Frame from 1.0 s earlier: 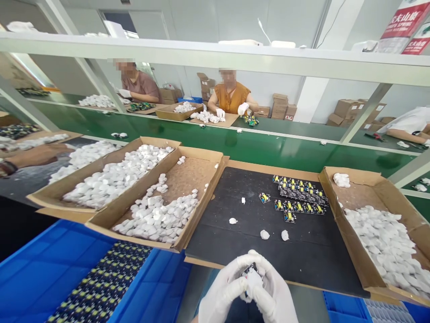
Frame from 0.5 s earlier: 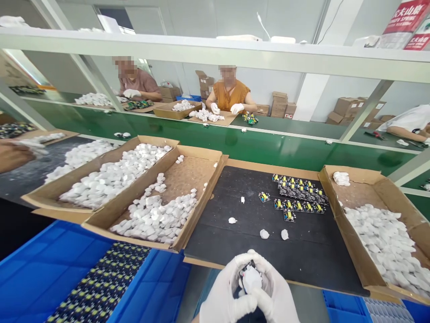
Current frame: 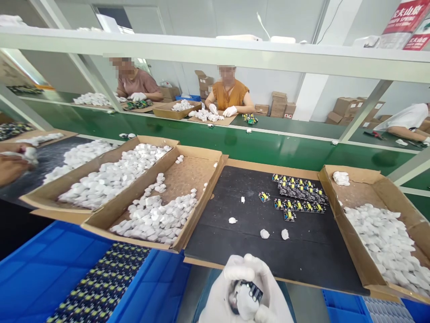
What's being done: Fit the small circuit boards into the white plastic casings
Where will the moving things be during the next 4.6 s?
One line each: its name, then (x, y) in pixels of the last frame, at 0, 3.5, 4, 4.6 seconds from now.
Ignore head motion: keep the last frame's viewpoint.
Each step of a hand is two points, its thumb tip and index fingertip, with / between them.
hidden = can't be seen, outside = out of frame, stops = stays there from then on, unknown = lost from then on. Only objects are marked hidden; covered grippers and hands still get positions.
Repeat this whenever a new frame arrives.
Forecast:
white plastic casing: (246, 301) (248, 286) (246, 277) (245, 250)
small black circuit board: (253, 292) (247, 281) (245, 271) (244, 249)
left hand: (247, 304)/(247, 271) (259, 303)/(262, 271) (255, 300)/(258, 258) (263, 281)/(259, 242)
right hand: (256, 308)/(246, 264) (254, 283)/(233, 295) (250, 264)/(234, 280) (248, 246)/(240, 262)

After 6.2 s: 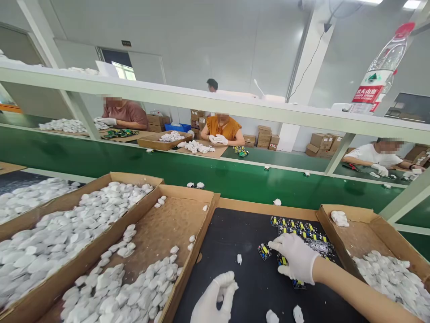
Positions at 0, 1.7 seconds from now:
right hand: (281, 267)/(270, 244) (274, 309)/(263, 303)

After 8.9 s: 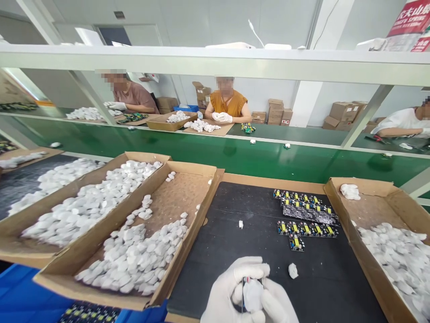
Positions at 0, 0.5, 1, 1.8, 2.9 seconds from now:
small black and yellow circuit board: (245, 291) (244, 295) hidden hidden (240, 283)
left hand: (259, 322)/(258, 272) outside/(261, 276) (257, 296)/(265, 272) (253, 284)/(260, 266) (254, 295)/(255, 266)

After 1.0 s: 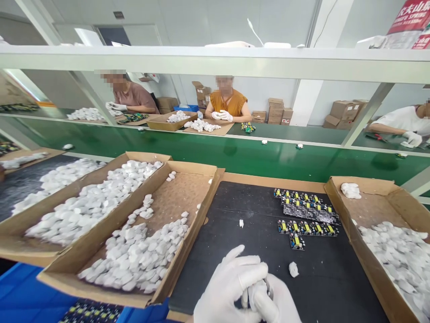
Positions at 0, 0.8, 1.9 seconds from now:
white plastic casing: (257, 293) (259, 289) (250, 286)
left hand: (258, 295)/(265, 271) (254, 283)/(261, 264) (255, 294)/(256, 265)
right hand: (254, 286)/(248, 297) (245, 283)/(246, 277) (246, 282)/(244, 296)

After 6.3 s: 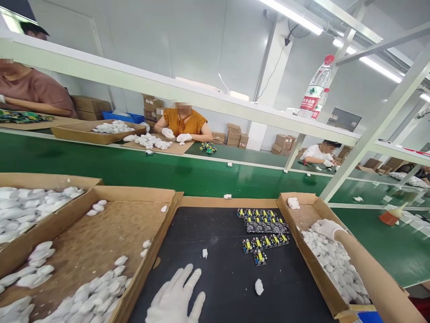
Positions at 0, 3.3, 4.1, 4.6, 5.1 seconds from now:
left hand: (192, 289)/(197, 271) (185, 282)/(192, 286) (176, 285)/(182, 257) (177, 286)/(184, 257) (181, 286)/(193, 260)

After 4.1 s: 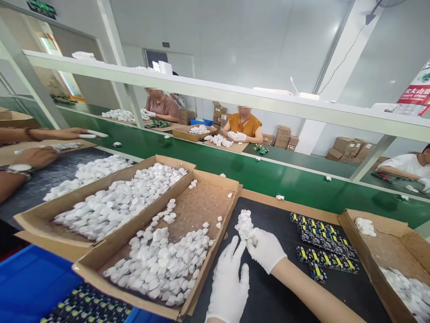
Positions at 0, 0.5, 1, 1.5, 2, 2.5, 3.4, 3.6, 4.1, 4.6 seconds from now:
white plastic casing: (315, 293) (315, 293) (315, 293) (315, 293) (315, 293) (315, 293) (315, 293) (299, 283) (323, 286) hidden
tiny white plastic piece: (261, 245) (261, 245) (261, 245) (261, 245) (261, 245) (261, 245) hidden hidden (282, 297) hidden
left hand: (239, 264)/(244, 243) (238, 266)/(244, 244) (242, 268)/(251, 250) (242, 269)/(251, 251) (274, 297)/(282, 281) (286, 321)/(298, 313) (277, 263)/(278, 264) (285, 281)/(284, 277) (288, 298)/(281, 295) (297, 314)/(308, 293)
right hand: (249, 241)/(249, 244) (255, 245)/(252, 247) (258, 250)/(254, 247) (287, 241)/(280, 236) (332, 306)/(325, 299) (329, 314)/(322, 296) (298, 306)/(291, 285) (289, 308)/(279, 285) (304, 294)/(287, 291) (311, 291)/(298, 287)

